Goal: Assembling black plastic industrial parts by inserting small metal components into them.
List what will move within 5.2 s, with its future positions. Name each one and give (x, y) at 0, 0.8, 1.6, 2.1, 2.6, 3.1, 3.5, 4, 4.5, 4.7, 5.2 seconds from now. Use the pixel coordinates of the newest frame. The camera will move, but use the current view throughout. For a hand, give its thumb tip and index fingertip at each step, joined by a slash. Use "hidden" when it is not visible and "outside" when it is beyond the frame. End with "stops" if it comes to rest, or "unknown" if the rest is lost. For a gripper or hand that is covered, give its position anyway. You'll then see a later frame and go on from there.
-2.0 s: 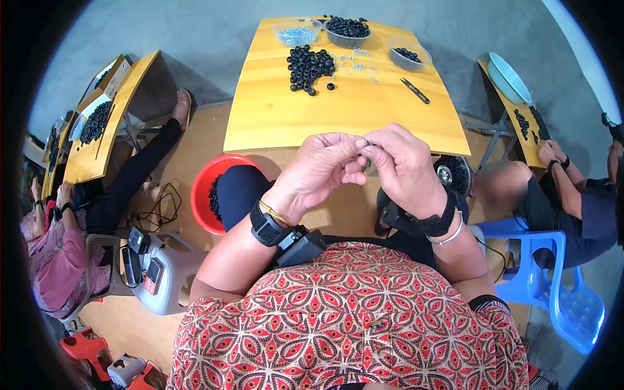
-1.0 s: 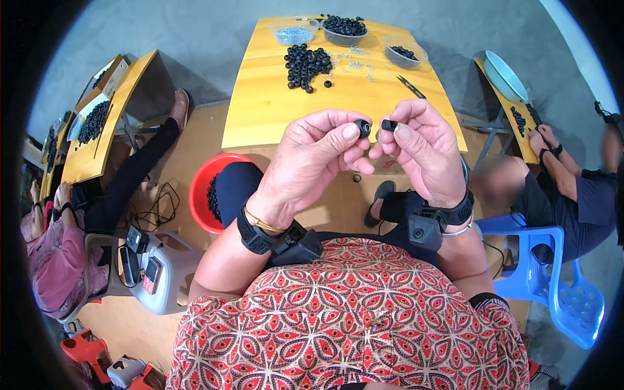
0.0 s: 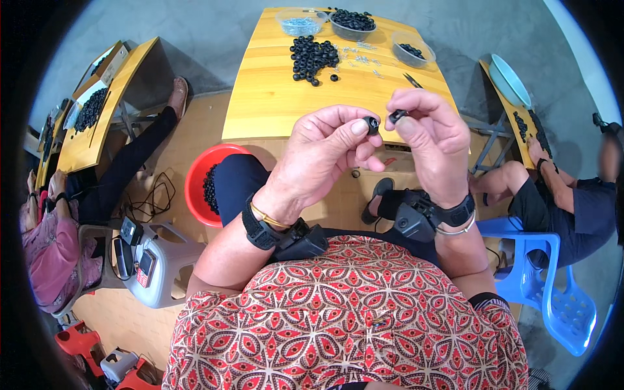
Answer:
black round plastic housing: (371, 125) (363, 120) (362, 128) (368, 134) (366, 136) (371, 135) (370, 137) (363, 124) (359, 118) (357, 116) (359, 122)
small black plastic plunger: (397, 116) (381, 124) (370, 130) (377, 136) (377, 139) (378, 142) (376, 135) (375, 127) (373, 120) stops
left hand: (360, 119)/(378, 117) (353, 119)/(367, 112) (349, 123)/(359, 125) (360, 129)/(367, 127) (355, 129)/(365, 133) (360, 125)/(373, 135) (361, 126)/(365, 138) (354, 111)/(362, 122) (345, 107)/(358, 117) (342, 106)/(356, 115) (347, 113)/(361, 114)
right hand: (400, 119)/(398, 100) (385, 125)/(388, 114) (378, 132)/(383, 130) (379, 137)/(386, 135) (372, 147)/(379, 142) (371, 144)/(368, 125) (371, 144)/(371, 128) (374, 135)/(382, 125) (376, 122)/(377, 126) stops

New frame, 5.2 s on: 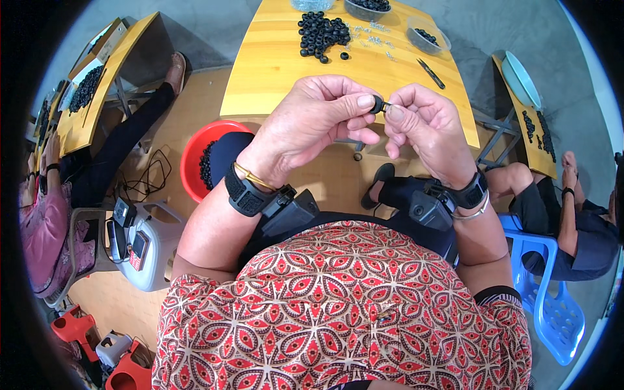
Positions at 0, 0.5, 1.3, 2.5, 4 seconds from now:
black round plastic housing: (375, 104) (376, 109) (384, 117) (383, 105) (397, 125)
small black plastic plunger: (387, 106) (382, 115) hidden (386, 115) (400, 138)
left hand: (363, 93)/(378, 96) (366, 99)/(378, 105) (378, 104)/(386, 119) (363, 91)/(379, 113) (415, 196)/(420, 106)
right hand: (391, 108)/(390, 111) (382, 119)/(385, 120) (383, 125)/(374, 104) (380, 120)/(379, 95) (381, 147)/(389, 111)

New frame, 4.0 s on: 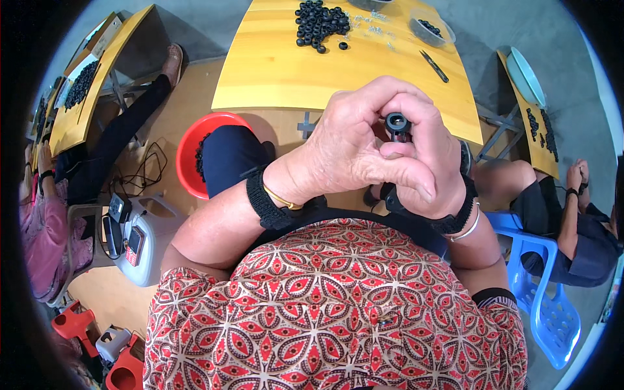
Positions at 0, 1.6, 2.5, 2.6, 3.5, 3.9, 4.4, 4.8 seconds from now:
black round plastic housing: (396, 123) (393, 100) (383, 119) (381, 118) (399, 104) (400, 117) (411, 92) (389, 89)
small black plastic plunger: (399, 137) (397, 110) (386, 129) (385, 128) hidden hidden hidden hidden
left hand: (414, 201)/(422, 102) (380, 96)/(386, 103) (431, 135)/(418, 106) (430, 133)/(419, 104) (386, 94)/(396, 109) (438, 151)/(437, 103) (390, 75)/(398, 81) (373, 74)/(386, 89)
right hand: (378, 146)/(387, 107) (373, 116)/(382, 86) (365, 134)/(378, 113) (365, 132)/(378, 110) (377, 113)/(384, 87) (368, 135)/(380, 108) (403, 107)/(398, 79) (411, 90)/(380, 66)

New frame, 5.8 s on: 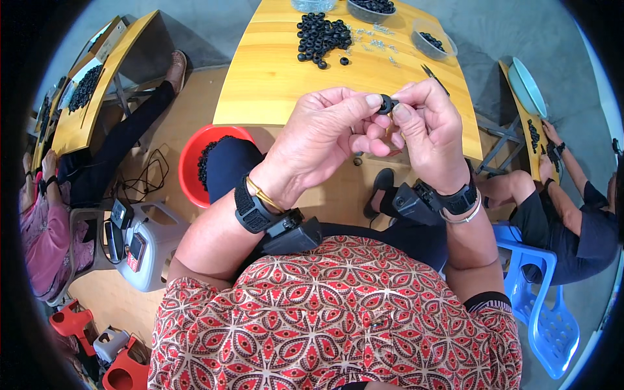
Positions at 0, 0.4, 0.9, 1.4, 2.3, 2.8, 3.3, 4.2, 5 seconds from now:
black round plastic housing: (384, 104) (401, 102) hidden hidden hidden hidden hidden hidden hidden
small black plastic plunger: (394, 104) (408, 105) hidden hidden hidden hidden hidden hidden hidden
left hand: (369, 93)/(379, 108) (372, 99)/(385, 110) (360, 95)/(368, 99) (357, 100)/(370, 102) (360, 96)/(374, 102) (359, 96)/(374, 103) (360, 96)/(374, 102) (350, 91)/(346, 84) (354, 92)/(365, 91)
right hand: (393, 104)/(396, 101) (396, 105)/(394, 91) (434, 52)/(437, 52) (422, 59)/(421, 59) (405, 53)/(406, 55) (406, 50)/(409, 51) (362, 50)/(356, 49) (354, 53)/(336, 49) (362, 63)/(354, 67)

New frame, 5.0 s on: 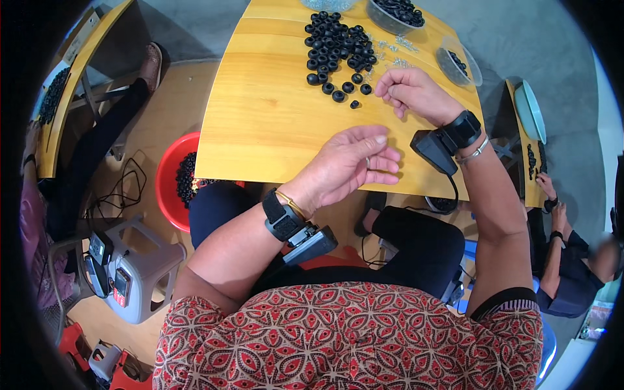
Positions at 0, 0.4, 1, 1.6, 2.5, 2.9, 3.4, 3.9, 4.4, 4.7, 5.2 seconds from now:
black round plastic housing: (366, 89) (366, 89) (380, 94) (376, 124) (383, 130) (374, 128) (377, 133) (376, 125) (380, 128) (374, 124) (385, 146)
small metal spring: hidden hidden (411, 101) (416, 129) (413, 139) (411, 144) (409, 129) (406, 114) (384, 120) (376, 124) (388, 146)
left hand: (381, 137)/(389, 131) (387, 147)/(402, 155) (366, 124)/(389, 127) (367, 121)/(378, 122) (379, 134)/(383, 119) (367, 125)/(379, 122) (370, 130)/(383, 128) (366, 125)/(382, 121) (370, 128)/(383, 125) (365, 124)/(380, 122) (376, 142)/(391, 142)
right hand: (387, 91)/(376, 94) (379, 91)/(378, 82) (385, 104)/(380, 91) (388, 130)/(382, 112) (393, 130)/(381, 137) (388, 140)/(384, 120) (408, 115)/(396, 106) (417, 103)/(408, 99) (387, 116)/(386, 108) (394, 124)/(384, 109) (404, 114)/(396, 107)

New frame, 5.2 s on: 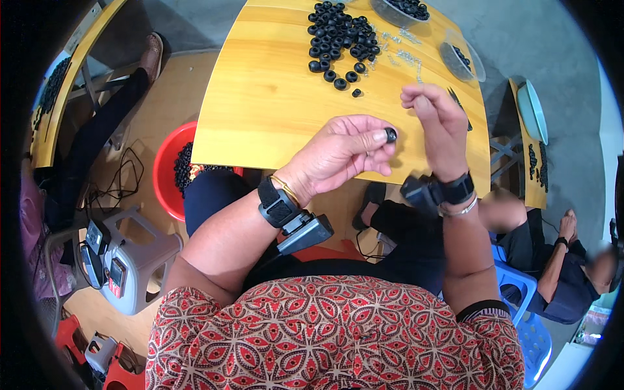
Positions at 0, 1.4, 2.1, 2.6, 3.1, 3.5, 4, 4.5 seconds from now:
black round plastic housing: (389, 135) (478, 215) (478, 244) (467, 236) (470, 241) (459, 238) (452, 234) (447, 218)
small black plastic plunger: (357, 93) (522, 256) (503, 280) (497, 276) (497, 263) (485, 273) (477, 255) (496, 238)
small metal spring: (392, 135) (481, 216) hidden hidden hidden hidden hidden hidden
left hand: (379, 130)/(395, 130) (473, 216)/(489, 202) (473, 245)/(486, 236) (461, 239)/(477, 224) (460, 243)/(480, 230) (451, 238)/(466, 236) (447, 229)/(462, 224) (439, 218)/(458, 204)
right hand: (409, 104)/(401, 96) (500, 231)/(504, 206) (482, 244)/(495, 233) (485, 238)/(487, 226) (480, 227)/(487, 219) (468, 237)/(468, 219) (469, 223)/(459, 192) (484, 214)/(483, 188)

